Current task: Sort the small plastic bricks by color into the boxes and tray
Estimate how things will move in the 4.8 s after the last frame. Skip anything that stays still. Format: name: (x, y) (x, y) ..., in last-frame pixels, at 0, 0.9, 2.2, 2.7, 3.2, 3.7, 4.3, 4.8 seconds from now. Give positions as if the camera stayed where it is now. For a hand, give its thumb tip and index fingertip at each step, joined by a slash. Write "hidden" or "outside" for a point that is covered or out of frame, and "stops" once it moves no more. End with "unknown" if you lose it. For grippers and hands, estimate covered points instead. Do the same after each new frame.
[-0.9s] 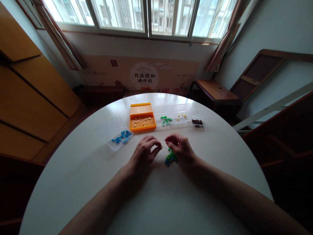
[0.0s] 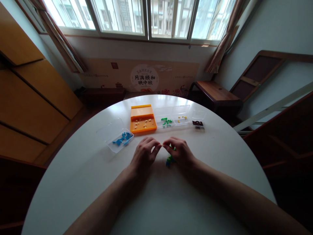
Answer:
small green brick: (162, 146) (160, 127) hidden hidden hidden hidden hidden hidden
small green brick: hidden hidden (166, 152) (166, 148) (165, 147) (171, 121) hidden hidden
left hand: (161, 146)/(160, 149) (160, 150)/(161, 153) (165, 152)/(165, 152) (165, 148)/(165, 150) (163, 147)/(161, 151) (161, 150)/(160, 152) (164, 154)/(167, 154) (164, 150)/(165, 153)
right hand: (165, 146)/(163, 147) (161, 129)/(159, 130) (171, 144)/(169, 145) (168, 149)/(167, 151) (168, 149)/(168, 150) (172, 122)/(171, 122) (173, 134)/(171, 135) (171, 143)/(168, 144)

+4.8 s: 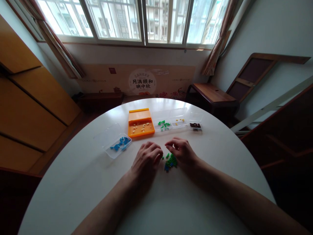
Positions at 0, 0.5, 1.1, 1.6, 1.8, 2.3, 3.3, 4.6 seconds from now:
small green brick: (163, 158) (163, 155) (162, 152) (163, 153) (164, 153) (167, 124) hidden hidden
right hand: (167, 147)/(165, 148) (167, 148)/(165, 150) (164, 153)/(162, 155) (164, 154)/(162, 155) (164, 153)/(162, 155) (168, 125)/(166, 125) (170, 141)/(168, 141) (162, 152)/(161, 154)

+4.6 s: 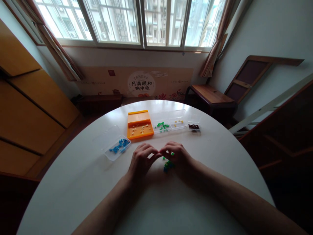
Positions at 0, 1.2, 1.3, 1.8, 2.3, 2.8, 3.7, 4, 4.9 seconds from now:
small green brick: hidden hidden hidden (160, 152) (158, 151) (162, 123) hidden hidden hidden
left hand: (162, 154)/(158, 155) (161, 161)/(164, 162) (161, 160)/(163, 162) (159, 154)/(159, 156) (157, 152)/(154, 154) (157, 152)/(155, 154) (158, 156)/(160, 156) (158, 156)/(159, 158) (161, 162)/(169, 160)
right hand: (161, 154)/(160, 156) (168, 137)/(166, 137) (168, 140)/(165, 140) (163, 151)/(160, 150) (160, 152)/(158, 153) (163, 124)/(162, 123) (170, 151)/(167, 154) (167, 149)/(165, 151) (172, 142)/(169, 141)

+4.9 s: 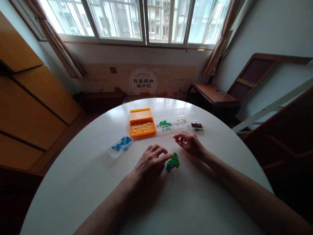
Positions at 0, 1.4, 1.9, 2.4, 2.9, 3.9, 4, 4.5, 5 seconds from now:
small green brick: hidden hidden (165, 154) (166, 153) (163, 147) hidden hidden hidden hidden
left hand: (165, 160)/(173, 158) (162, 160)/(165, 162) (163, 154)/(163, 156) (163, 154)/(165, 154) (161, 153)/(158, 155) (163, 155)/(169, 152) (164, 155)/(168, 153) (162, 151)/(162, 152) (164, 153)/(159, 154)
right hand: (177, 140)/(174, 139) (172, 157)/(169, 155) (171, 155)/(168, 155) (168, 153)/(167, 157) (163, 147)/(162, 148) (176, 149)/(170, 147) (175, 150)/(169, 147) (170, 152)/(167, 150) (165, 153)/(161, 153)

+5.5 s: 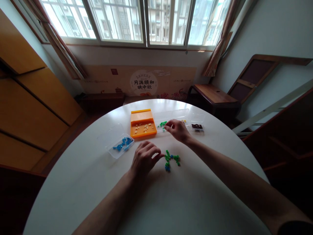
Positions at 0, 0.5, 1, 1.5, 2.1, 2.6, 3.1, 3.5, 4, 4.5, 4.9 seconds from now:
small green brick: hidden hidden (164, 154) (162, 149) (163, 147) (168, 122) hidden hidden hidden hidden hidden
left hand: (164, 155)/(159, 155) (164, 157)/(170, 152) (164, 154)/(165, 156) (161, 150)/(161, 151) (162, 151)/(161, 152) (162, 152)/(160, 154) (162, 155)/(168, 153) (164, 157)/(168, 155) (165, 157)/(167, 157) stops
right hand: (166, 127)/(165, 128) (173, 135)/(171, 135) (169, 147)/(166, 146) (165, 153)/(162, 151) (166, 148)/(164, 149) (169, 122)/(167, 120) (171, 138)/(168, 137) (171, 146)/(168, 146) (171, 149)/(167, 148) (171, 149)/(167, 149) (173, 146)/(170, 147)

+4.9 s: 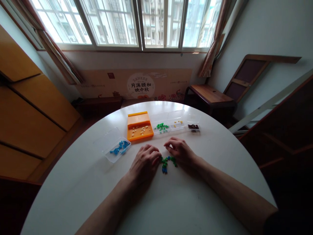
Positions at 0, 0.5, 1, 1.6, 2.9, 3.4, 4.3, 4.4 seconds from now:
right hand: (168, 147)/(165, 148) (169, 147)/(166, 146) (167, 148)/(165, 148) (166, 151)/(163, 151) (164, 127)/(162, 127) (168, 137)/(165, 136) (168, 158)/(166, 160) (166, 156)/(166, 158)

